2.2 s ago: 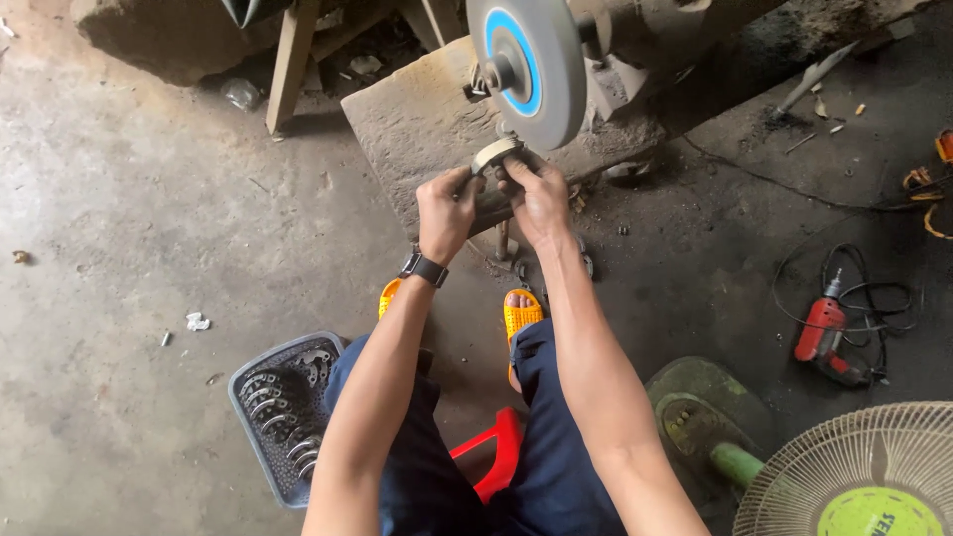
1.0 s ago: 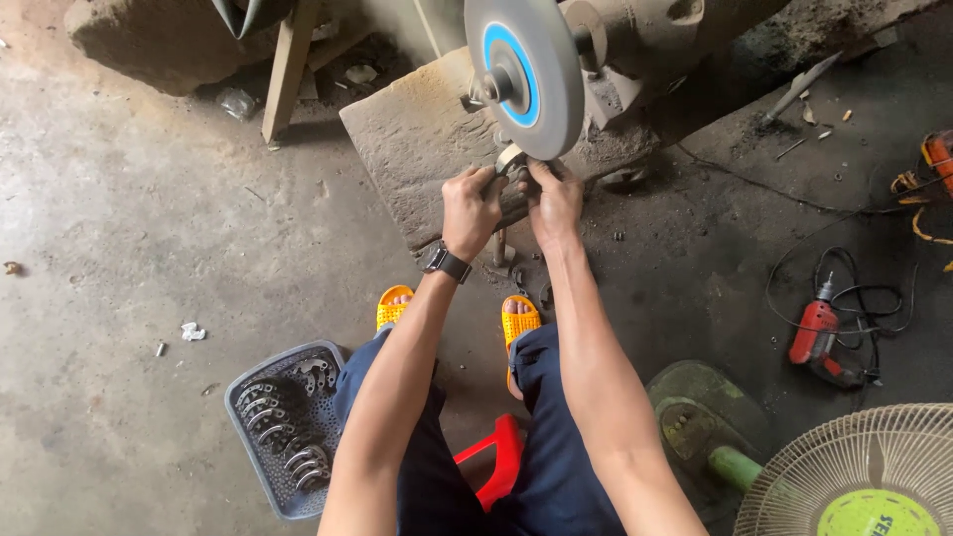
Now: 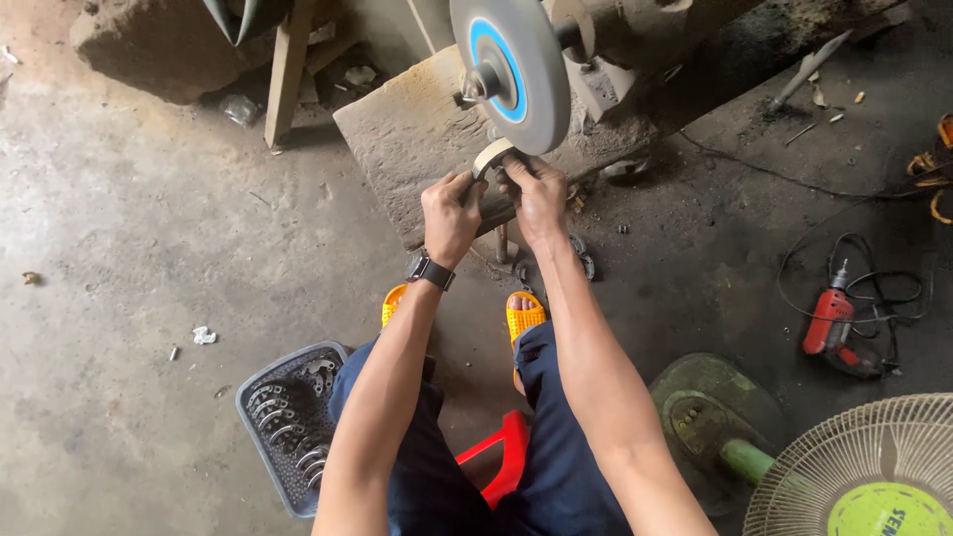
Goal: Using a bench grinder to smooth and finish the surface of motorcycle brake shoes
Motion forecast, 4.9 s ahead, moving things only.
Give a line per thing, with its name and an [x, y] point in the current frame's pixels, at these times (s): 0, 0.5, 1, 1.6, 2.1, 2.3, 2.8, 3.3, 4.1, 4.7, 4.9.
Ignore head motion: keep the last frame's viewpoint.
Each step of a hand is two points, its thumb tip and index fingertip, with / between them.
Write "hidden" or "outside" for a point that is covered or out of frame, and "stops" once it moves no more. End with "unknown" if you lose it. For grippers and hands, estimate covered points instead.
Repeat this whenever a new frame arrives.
curved brake shoe: [493, 155] [486, 154] [483, 150] [487, 152] [476, 154] [490, 155] [494, 151] [498, 158] [519, 161] [510, 158] [520, 162]
left hand: [482, 182]/[480, 192] [472, 181]/[470, 191] [471, 176]/[470, 184] [475, 182]/[475, 189] [461, 181]/[460, 184] [479, 178]/[478, 182] [485, 167]/[484, 169] [482, 177]/[479, 180] [513, 153]/[510, 159] [501, 164]/[498, 166] [510, 157]/[509, 159]
right hand: [504, 154]/[504, 157] [498, 154]/[498, 155] [494, 148]/[492, 150] [499, 151]/[498, 156] [485, 154]/[484, 154] [504, 155]/[505, 155] [514, 151]/[516, 150] [512, 165]/[514, 162] [544, 145]/[545, 145] [529, 156]/[530, 155] [543, 153]/[543, 153]

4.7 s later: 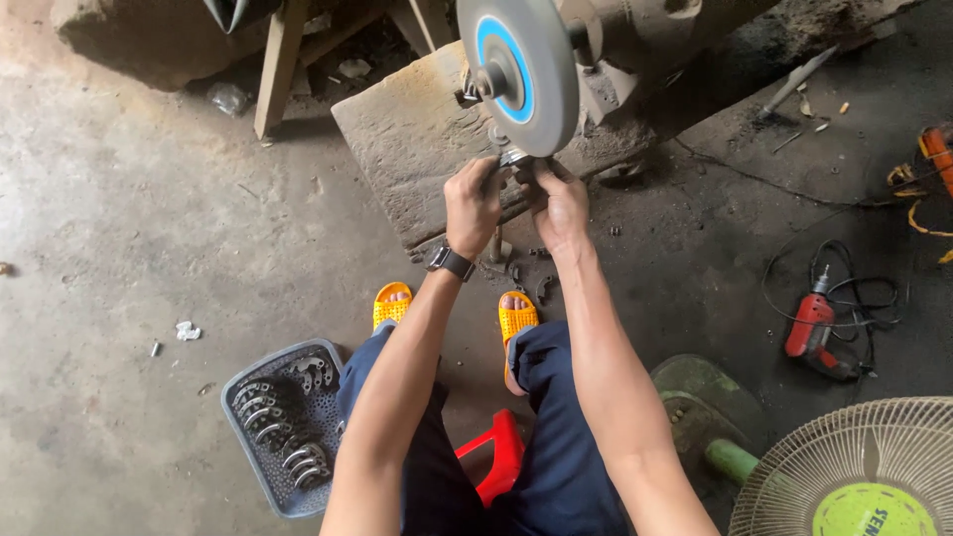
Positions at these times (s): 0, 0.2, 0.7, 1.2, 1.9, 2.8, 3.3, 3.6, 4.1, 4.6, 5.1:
curved brake shoe: [515, 159] [525, 163] [519, 159] [498, 153] [498, 156] [506, 155] [496, 156] [494, 155] [513, 161] [540, 164] [496, 162]
left hand: [507, 165]/[504, 167] [516, 158]/[516, 160] [508, 165]/[507, 164] [477, 172]/[478, 174] [478, 171]/[479, 170] [493, 178]/[493, 180] [481, 183]/[481, 187] [479, 177]/[478, 182] [495, 172]/[494, 171] [523, 167]/[525, 171] [478, 187]/[484, 189]
right hand: [534, 157]/[535, 157] [548, 154]/[547, 155] [537, 157]/[536, 156] [509, 157]/[507, 156] [508, 158]/[507, 154] [521, 150]/[518, 148] [508, 154]/[502, 156] [507, 153]/[500, 156] [529, 165]/[523, 161] [559, 163]/[550, 169] [513, 162]/[508, 164]

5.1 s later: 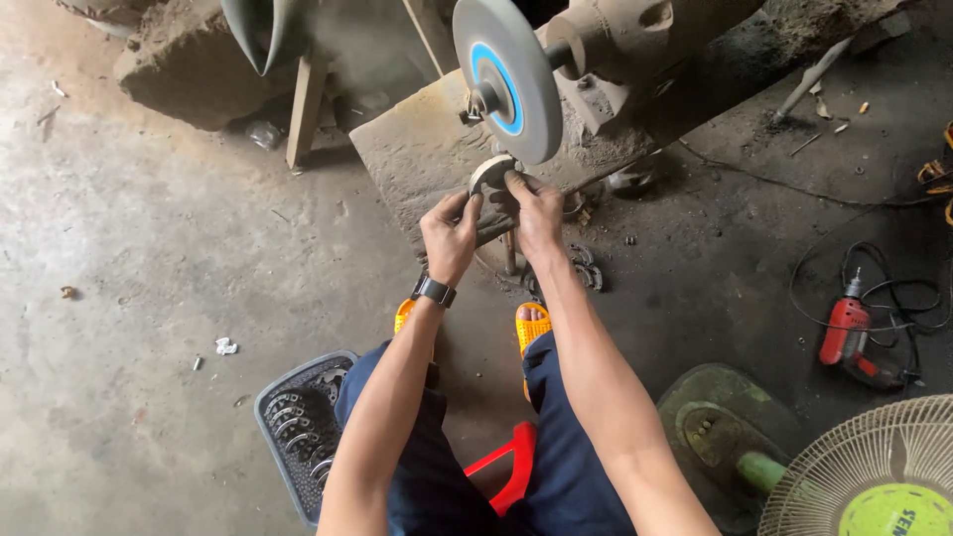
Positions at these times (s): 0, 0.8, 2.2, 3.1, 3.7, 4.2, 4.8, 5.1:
curved brake shoe: [493, 170] [517, 172] [502, 171] [494, 170] [505, 277] [442, 429] [486, 341] [515, 210]
left hand: [476, 193]/[481, 195] [499, 183]/[500, 182] [482, 191]/[481, 204] [479, 198]/[483, 202] [509, 307]/[501, 289] [457, 454]/[454, 435] [466, 362]/[467, 348] [490, 224]/[493, 224]
right hand: [509, 169]/[505, 171] [529, 170]/[528, 167] [517, 172]/[515, 171] [509, 169]/[507, 168] [513, 252]/[507, 246] [468, 378]/[463, 370] [507, 317]/[508, 307] [526, 208]/[529, 200]

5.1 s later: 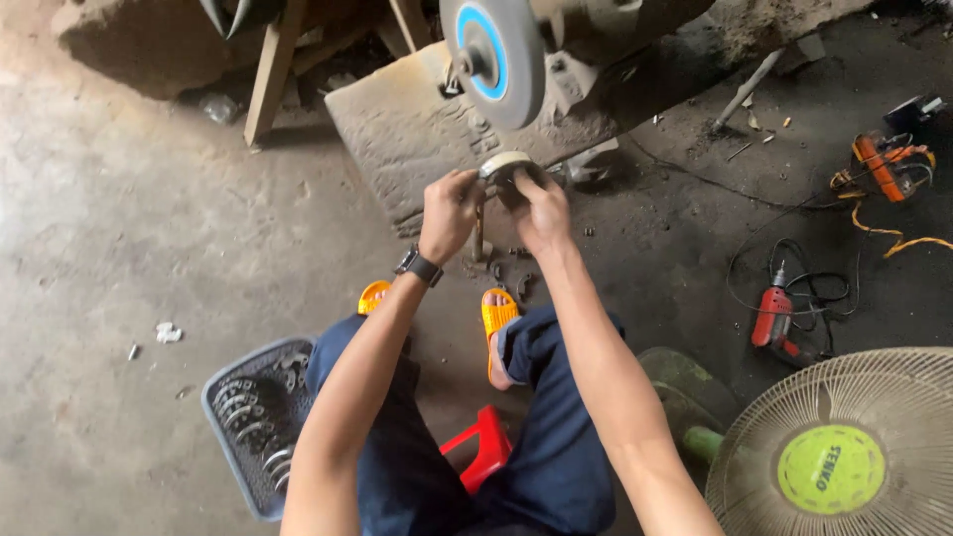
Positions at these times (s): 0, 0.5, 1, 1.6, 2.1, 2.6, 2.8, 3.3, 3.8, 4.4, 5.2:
curved brake shoe: [506, 165] [488, 127] [482, 133] [485, 147] [319, 226] [171, 493] [216, 471] [224, 449] [226, 430] hidden hidden
curved brake shoe: hidden hidden hidden hidden hidden hidden hidden hidden hidden [539, 279] [550, 263]
left hand: [480, 181]/[483, 181] [476, 140]/[480, 147] [463, 164]/[466, 167] [471, 172]/[475, 168] [339, 256]/[333, 242] [204, 479]/[203, 481] [245, 458]/[243, 462] [238, 432]/[249, 436] [306, 438]/[298, 435] [360, 422]/[355, 423] unknown
right hand: [513, 169]/[515, 163] [508, 131]/[510, 131] [490, 133]/[494, 132] [493, 144]/[494, 140] [493, 234]/[493, 227] [479, 279]/[478, 276] [474, 278]/[473, 278] [467, 275]/[467, 273] [536, 256]/[535, 253] [572, 333]/[574, 334] [543, 265]/[551, 259]

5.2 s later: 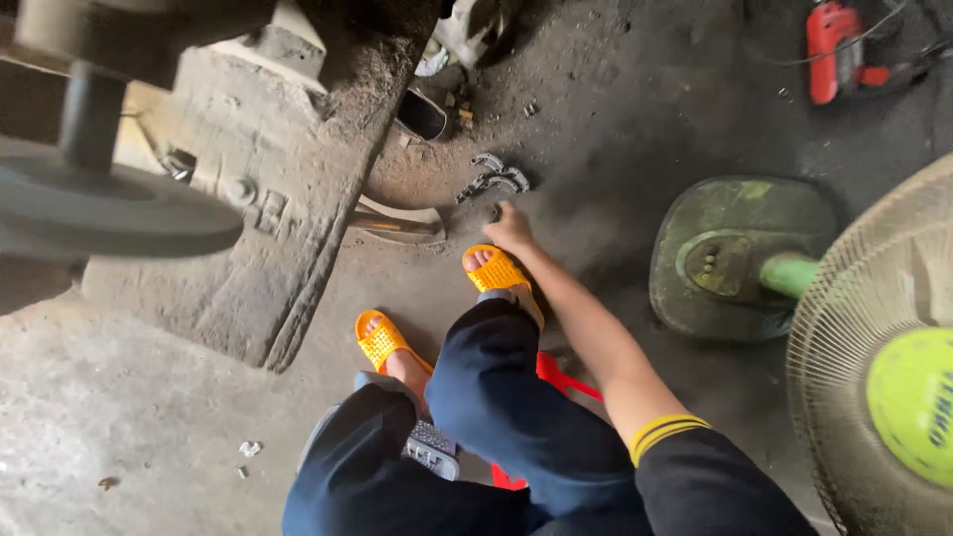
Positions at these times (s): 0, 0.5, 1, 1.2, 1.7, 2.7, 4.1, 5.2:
curved brake shoe: [496, 213] [473, 250] [255, 310] [223, 299] [182, 298] [196, 285] [179, 299] [198, 295]
right hand: [486, 230]/[494, 209] [461, 288]/[463, 260] [241, 345]/[246, 332] [220, 315]/[224, 302] [176, 301]/[185, 287] [193, 280]/[204, 267] [173, 301]/[183, 290] [176, 311]/[187, 301]

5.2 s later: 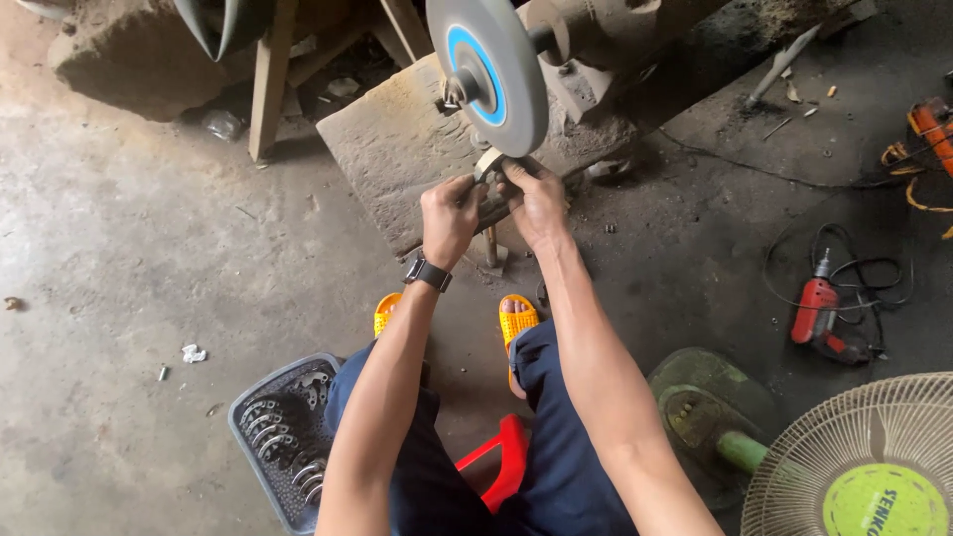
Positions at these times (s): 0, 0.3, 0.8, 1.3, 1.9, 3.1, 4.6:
curved brake shoe: [490, 162] [483, 158] [478, 159] [477, 158] [480, 158] [467, 155] [460, 160]
left hand: [481, 186]/[478, 193] [475, 186]/[474, 198] [470, 184]/[469, 196] [468, 180]/[467, 192] [472, 189]/[471, 197] [455, 184]/[452, 198] [446, 185]/[442, 194]
right hand: [501, 158]/[501, 158] [492, 154]/[490, 160] [490, 154]/[488, 158] [490, 154]/[487, 156] [492, 153]/[487, 163] [475, 156]/[472, 159] [471, 159]/[466, 157]

